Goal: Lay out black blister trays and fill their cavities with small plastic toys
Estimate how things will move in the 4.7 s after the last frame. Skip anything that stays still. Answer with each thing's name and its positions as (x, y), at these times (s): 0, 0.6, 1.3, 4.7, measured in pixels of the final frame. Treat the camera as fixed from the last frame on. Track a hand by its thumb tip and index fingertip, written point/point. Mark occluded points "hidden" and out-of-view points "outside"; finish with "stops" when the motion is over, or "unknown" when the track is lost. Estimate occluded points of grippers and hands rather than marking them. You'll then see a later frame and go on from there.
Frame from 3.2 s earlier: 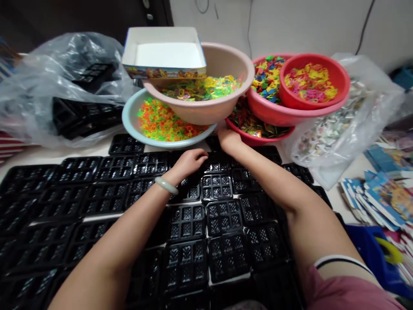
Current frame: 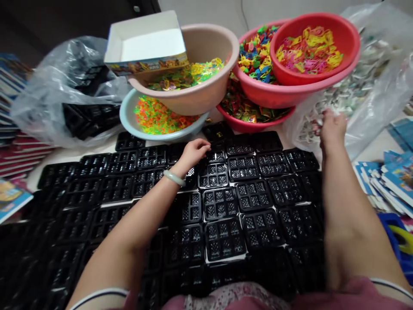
small white toy packet: (323, 117) (231, 132) hidden (227, 132)
left hand: (211, 148)/(213, 147) (208, 138)/(207, 138) (207, 134)/(213, 133) unknown
right hand: (315, 110)/(305, 113) (231, 135)/(227, 132) (227, 134)/(224, 131) (203, 171)/(199, 172)

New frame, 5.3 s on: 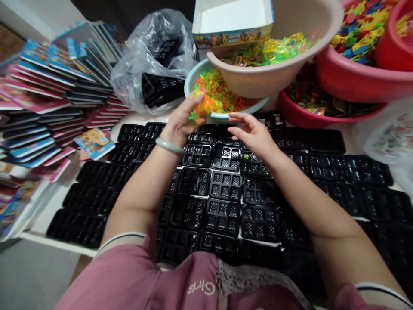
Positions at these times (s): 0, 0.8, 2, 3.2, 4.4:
handful of colorful plastic rings: (204, 107) (239, 184) (224, 220) (223, 204) (222, 206)
lime green plastic ring: hidden (256, 182) (253, 215) stops
left hand: (205, 96)/(210, 93) (246, 183)/(243, 175) (231, 225)/(231, 209) (229, 207)/(229, 194) (229, 210)/(228, 197)
right hand: (229, 129)/(226, 118) (259, 186)/(257, 181) (259, 212)/(256, 209) (295, 142)/(290, 139) (254, 181)/(253, 184)

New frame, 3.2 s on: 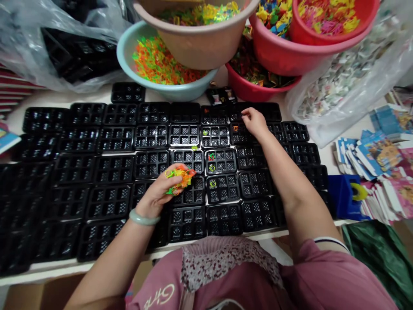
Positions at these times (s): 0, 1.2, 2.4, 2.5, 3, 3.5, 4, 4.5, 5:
handful of colorful plastic rings: (180, 178) (179, 180) (174, 180) (171, 180) (164, 181) (157, 180) (212, 193) (231, 195) (239, 186)
lime green plastic ring: (194, 148) (194, 148) (194, 148) (194, 148) (197, 150) (177, 162) (181, 159) stops
red plastic ring: hidden hidden hidden hidden hidden hidden (223, 186) (239, 184) (246, 177)
left hand: (185, 178)/(186, 170) (185, 181)/(185, 172) (178, 177)/(178, 169) (175, 178)/(176, 169) (168, 177)/(171, 171) (162, 176)/(164, 169) (219, 192)/(215, 185) (244, 193)/(235, 186) (251, 186)/(241, 178)
right hand: (243, 117)/(239, 115) (213, 156)/(212, 160) (220, 146)/(217, 147) (206, 147)/(203, 148) (198, 145)/(197, 149) (179, 160)/(175, 161) (221, 194)/(220, 185) (243, 193)/(241, 184) (248, 186)/(250, 178)

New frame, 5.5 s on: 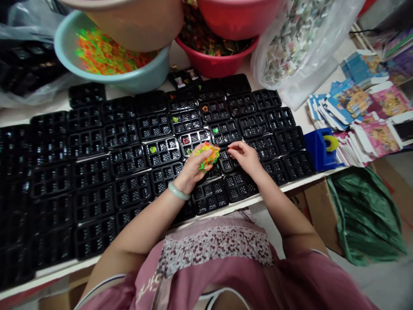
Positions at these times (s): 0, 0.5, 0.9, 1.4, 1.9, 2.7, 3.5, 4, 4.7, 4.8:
handful of colorful plastic rings: (207, 156) (182, 166) (177, 169) (171, 170) (170, 172) (155, 178) (232, 162) (243, 153) (244, 139) (245, 137)
lime green plastic ring: (189, 154) (189, 154) (189, 154) (189, 154) (189, 154) (195, 181) hidden hidden hidden hidden
red plastic ring: (229, 151) (216, 148) (216, 148) (217, 148) (221, 153) stops
lime green plastic ring: hidden hidden hidden hidden hidden hidden (240, 159) (262, 168) (258, 169) (257, 170)
left hand: (216, 152)/(211, 147) (184, 162)/(183, 158) (179, 165)/(179, 161) (172, 166)/(172, 162) (172, 167)/(172, 163) (157, 172)/(158, 169) (243, 159)/(235, 154) (255, 151)/(245, 147) (257, 134)/(247, 133) (259, 132)/(248, 131)
right hand: (228, 150)/(229, 148) (225, 153)/(223, 155) (224, 154)/(222, 156) (218, 146)/(219, 149) (226, 177)/(225, 179) (194, 181)/(197, 182) (243, 160)/(243, 161) (266, 166)/(264, 167) (250, 142)/(252, 138) (254, 136)/(254, 136)

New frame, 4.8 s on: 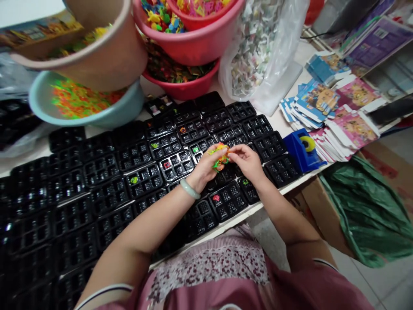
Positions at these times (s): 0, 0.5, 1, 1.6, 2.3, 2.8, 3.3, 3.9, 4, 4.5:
handful of colorful plastic rings: (219, 156) (203, 149) (205, 145) (200, 142) (185, 141) (197, 130) (218, 125) (222, 120) (222, 120) (226, 116)
pink-red plastic ring: hidden hidden (213, 137) (209, 123) (207, 118) stops
orange plastic ring: (228, 153) hidden hidden hidden (220, 134) stops
left hand: (230, 150)/(223, 149) (212, 143)/(208, 142) (216, 142)/(214, 142) (210, 138)/(209, 137) (192, 136)/(192, 136) (204, 118)/(202, 122) (227, 114)/(223, 117) (229, 107)/(224, 112) (229, 108)/(225, 113) (231, 106)/(228, 109)
right hand: (227, 154)/(229, 153) (219, 135)/(219, 135) (209, 133)/(212, 135) (207, 122)/(208, 121) (203, 100)/(201, 98) (202, 131)/(203, 123) (225, 124)/(226, 126) (226, 119)/(230, 119) (227, 117)/(231, 119) (233, 107)/(237, 109)

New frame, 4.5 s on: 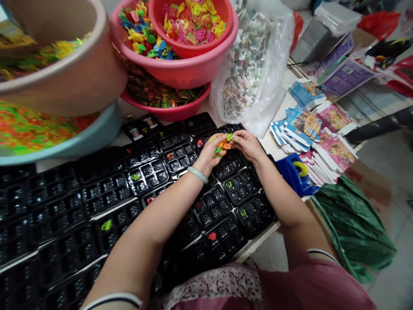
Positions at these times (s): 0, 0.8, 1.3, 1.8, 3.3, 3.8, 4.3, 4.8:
handful of colorful plastic rings: (223, 145) (209, 134) (227, 151) (221, 155) (218, 172) (256, 193) (248, 205) (205, 272)
lime green plastic ring: hidden (218, 125) (237, 145) (242, 147) stops
green plastic ring: hidden hidden hidden hidden hidden (260, 185) (274, 191) (274, 199)
left hand: (229, 136)/(224, 137) (218, 126)/(214, 126) (237, 145)/(233, 145) (233, 148)/(228, 148) (230, 167)/(225, 165) (272, 189)/(263, 186) (264, 204)/(257, 197) (225, 276)/(225, 263)
right hand: (231, 137)/(234, 137) (227, 127)/(224, 127) (238, 143)/(239, 143) (245, 144)/(243, 145) (257, 165)/(258, 163) (264, 189)/(265, 187) (279, 191)/(273, 189) (212, 259)/(205, 257)

